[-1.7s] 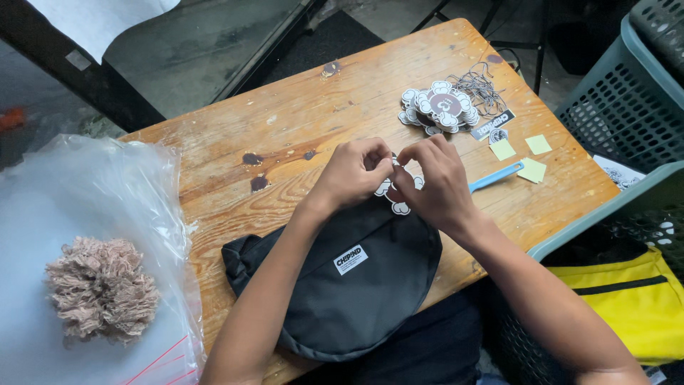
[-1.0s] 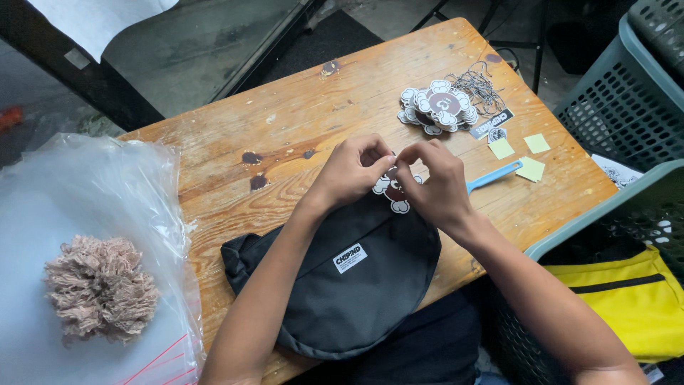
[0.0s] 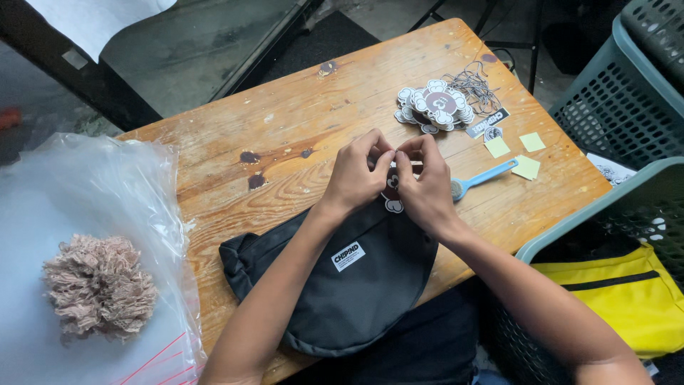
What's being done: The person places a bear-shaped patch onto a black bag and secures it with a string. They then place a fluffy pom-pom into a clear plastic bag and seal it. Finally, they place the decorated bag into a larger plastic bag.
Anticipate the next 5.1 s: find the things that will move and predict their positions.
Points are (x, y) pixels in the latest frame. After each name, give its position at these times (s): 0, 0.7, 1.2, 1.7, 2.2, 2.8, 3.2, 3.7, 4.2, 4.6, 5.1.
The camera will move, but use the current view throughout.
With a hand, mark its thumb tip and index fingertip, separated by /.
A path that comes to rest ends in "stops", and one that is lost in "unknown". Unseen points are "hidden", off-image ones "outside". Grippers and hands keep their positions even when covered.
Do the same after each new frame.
black sling bag: (342, 276) (342, 276) (342, 274) (332, 288) (329, 298) (469, 340) outside (584, 249) (594, 234) (613, 229) (430, 367)
skull and crossbones tag: (393, 185) (391, 184) (396, 179) (383, 213) (383, 206) (426, 193) (509, 179) (473, 188) (471, 189) (470, 194) (466, 187)
left hand: (393, 159)/(393, 159) (388, 160)/(385, 160) (380, 165)/(377, 163) (361, 196)/(344, 185) (271, 307)/(228, 290) (354, 341)/(353, 345) (520, 358)/(521, 351) (554, 333)/(510, 337) (522, 317)/(485, 268) (518, 313)/(486, 263) (403, 356)/(405, 328)
right hand: (402, 160)/(402, 156) (401, 163)/(396, 164) (388, 187)/(390, 156) (383, 193)/(401, 183) (375, 211)/(410, 195) (499, 181)/(501, 139) (572, 114)/(530, 102) (484, 142)/(458, 131) (499, 235)/(496, 227) (491, 236)/(494, 235) (481, 349)/(437, 322)

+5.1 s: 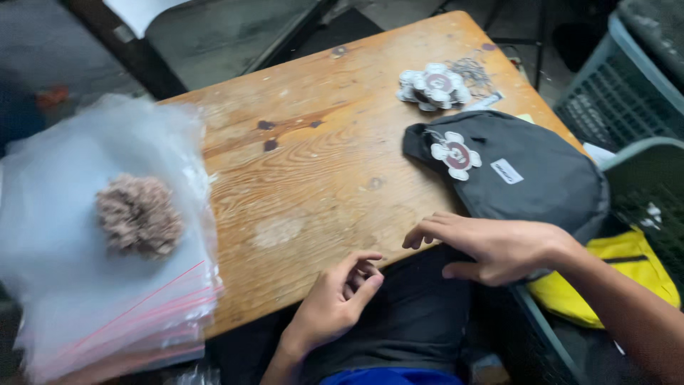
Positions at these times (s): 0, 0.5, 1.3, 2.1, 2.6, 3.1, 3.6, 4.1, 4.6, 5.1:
fluffy beige pom-pom: (139, 216) (139, 216) (133, 214) (457, 112) (324, 76) (327, 86) (270, 269) (266, 269) (256, 207) (243, 132)
clear zip plastic bag: hidden (48, 251) (16, 246) (252, 205) (288, 203) (295, 179) (286, 187) (282, 185) (283, 181) (288, 179)
left hand: (381, 284)/(385, 265) (153, 329)/(155, 311) (115, 288)/(121, 288) (194, 290)/(168, 250) (241, 174)/(213, 141) (297, 280)/(290, 262) (308, 312)/(295, 293) (305, 311)/(296, 299) (299, 307)/(291, 284) (290, 300)/(290, 284)
right hand: (447, 279)/(411, 256) (221, 266)/(207, 242) (151, 240)/(114, 205) (404, 98)/(403, 147) (314, 103)/(332, 106) (330, 102)/(337, 98) (259, 270)/(261, 253) (280, 281)/(271, 272) (268, 200)/(249, 191) (240, 130)/(240, 122)

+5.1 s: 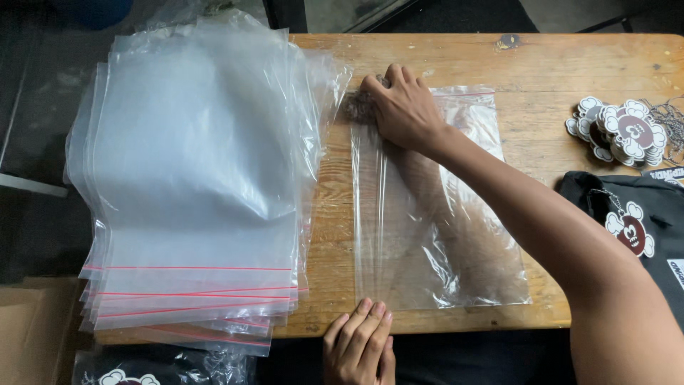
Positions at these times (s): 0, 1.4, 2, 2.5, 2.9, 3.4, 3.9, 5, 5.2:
fluffy beige pom-pom: (369, 105) (396, 267) (427, 149) (472, 87) (501, 138) (423, 268) (454, 214) (446, 251) (466, 234)
clear zip plastic bag: (436, 201) (441, 197) (433, 198) (437, 202) (445, 215) (438, 199) (431, 193) stops
left hand: (389, 340)/(393, 320) (418, 332)/(411, 324) (413, 326)/(415, 306) (413, 328)/(417, 309) (421, 340)/(418, 317) (432, 322)/(427, 311) (430, 315)/(429, 305) stops
right hand: (371, 104)/(372, 93) (399, 269)/(408, 266) (422, 140)/(436, 139) (482, 80)/(486, 80) (506, 138)/(516, 143) (434, 285)/(437, 271) (467, 212)/(466, 209) (457, 261)/(461, 256) (478, 244)/(480, 240)

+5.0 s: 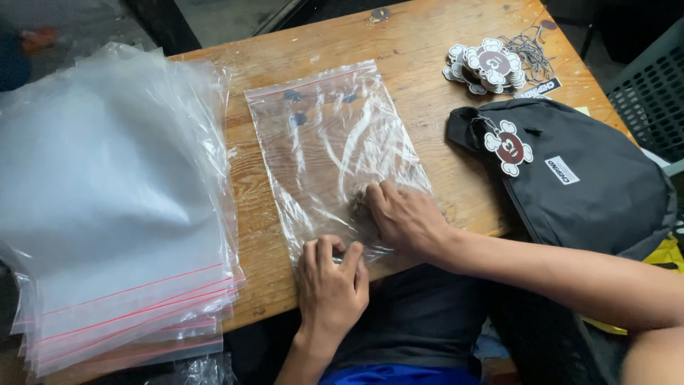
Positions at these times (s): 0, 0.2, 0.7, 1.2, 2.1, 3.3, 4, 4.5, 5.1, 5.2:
fluffy beige pom-pom: (366, 207) (379, 187) (419, 142) (464, 191) (421, 209) (389, 196) (331, 96) (363, 196) (297, 269) (297, 267)
clear zip plastic bag: (337, 160) (335, 159) (340, 169) (336, 171) (358, 240) (370, 204) (329, 189) (351, 170) stops
left hand: (359, 266)/(358, 259) (360, 264)/(359, 257) (363, 266)/(357, 260) (443, 240)/(431, 216) (245, 299)/(265, 297) (319, 293)/(317, 273) (335, 269)/(290, 240) (376, 294)/(344, 248) (337, 312)/(329, 309) (338, 310)/(329, 307)
right hand: (376, 213)/(380, 208) (390, 193)/(393, 189) (422, 135)/(429, 132) (471, 153)/(478, 154) (411, 188)/(434, 189) (379, 171)/(397, 173) (323, 73)/(342, 73) (350, 178)/(371, 175) (289, 279)/(301, 263) (294, 272)/(301, 260)

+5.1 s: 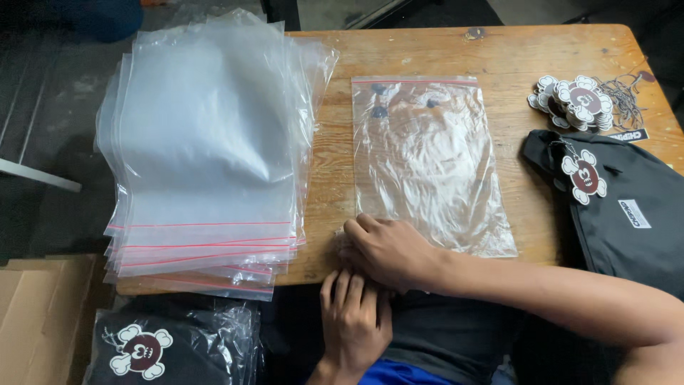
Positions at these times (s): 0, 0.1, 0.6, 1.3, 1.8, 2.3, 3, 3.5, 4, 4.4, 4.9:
fluffy beige pom-pom: (355, 248) (353, 247) (359, 161) (387, 66) (376, 206) (369, 228) (431, 81) (491, 86) (377, 233) (438, 170) (482, 137)
left hand: (387, 296)/(378, 292) (387, 295)/(378, 290) (392, 284)/(378, 264) (378, 275)/(377, 267) (381, 280)/(385, 268) (386, 271)/(389, 266) (388, 268)/(388, 262) (389, 277)/(389, 265) (398, 278)/(392, 283) (406, 269)/(404, 260) (406, 276)/(405, 266)
right hand: (346, 255)/(359, 243) (350, 250)/(359, 241) (353, 156)/(361, 149) (383, 54)/(394, 54) (373, 197)/(385, 197) (363, 222)/(373, 209) (426, 79)/(442, 77) (488, 62)/(500, 60) (374, 236)/(387, 228) (432, 167)/(447, 164) (471, 132)/(489, 120)

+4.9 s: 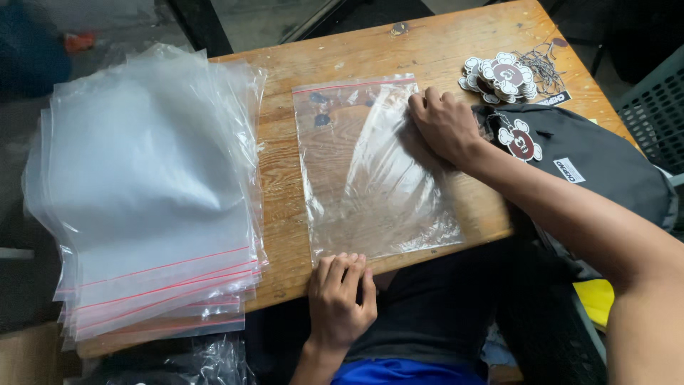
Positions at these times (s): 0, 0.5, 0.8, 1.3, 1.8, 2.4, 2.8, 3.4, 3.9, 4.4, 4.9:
black sling bag: (586, 173) (586, 173) (586, 173) (586, 173) (586, 173) (586, 173) (586, 173) (586, 173) (586, 173) (586, 173) (593, 199)
fluffy beige pom-pom: (422, 126) (367, 234) (406, 208) (451, 178) (272, 187) (179, 218) stops
clear zip plastic bag: (372, 171) (372, 164) (365, 166) (372, 170) (360, 189) (364, 187) (374, 208) (391, 114) (377, 160) (383, 168) (383, 168)
left hand: (369, 275)/(367, 266) (369, 272)/(367, 264) (368, 270)/(366, 261) (367, 279)/(368, 268) (333, 309)/(328, 287) (343, 295)/(342, 293) (368, 324)/(356, 263) (345, 219)/(342, 226) (347, 226)/(317, 217) (454, 209)/(436, 200) (549, 149)/(539, 167)
right hand: (411, 123)/(425, 109) (373, 235)/(378, 228) (410, 211)/(411, 204) (456, 169)/(458, 163) (247, 157)/(271, 154) (389, 288)/(375, 236) (452, 278)/(441, 267) unknown

